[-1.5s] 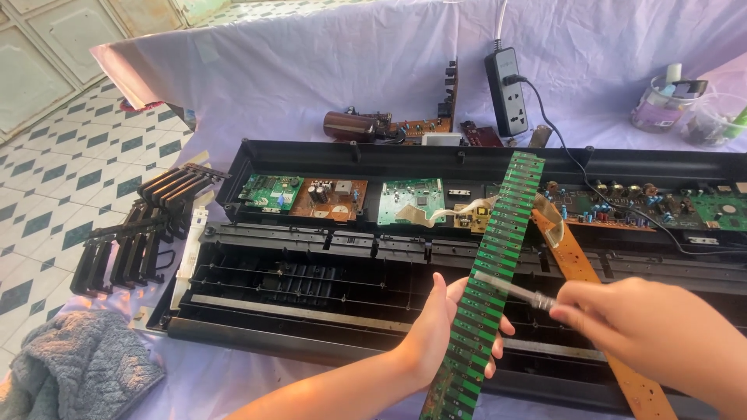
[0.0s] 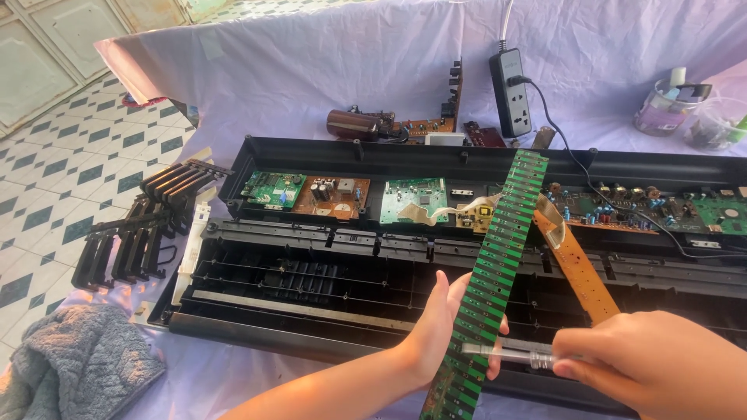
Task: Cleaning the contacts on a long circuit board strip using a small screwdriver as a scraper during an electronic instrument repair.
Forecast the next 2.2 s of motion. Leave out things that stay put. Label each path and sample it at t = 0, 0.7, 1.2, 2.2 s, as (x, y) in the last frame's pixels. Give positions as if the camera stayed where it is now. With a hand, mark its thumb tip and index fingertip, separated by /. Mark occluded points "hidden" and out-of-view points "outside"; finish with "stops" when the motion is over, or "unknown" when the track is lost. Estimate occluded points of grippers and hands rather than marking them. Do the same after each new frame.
small clear-handled screwdriver: (531, 358) (534, 316) (540, 291) (570, 216)
right hand: (562, 368)/(587, 371) (561, 321)/(584, 334) (562, 295)/(574, 304) (603, 226)/(600, 226)

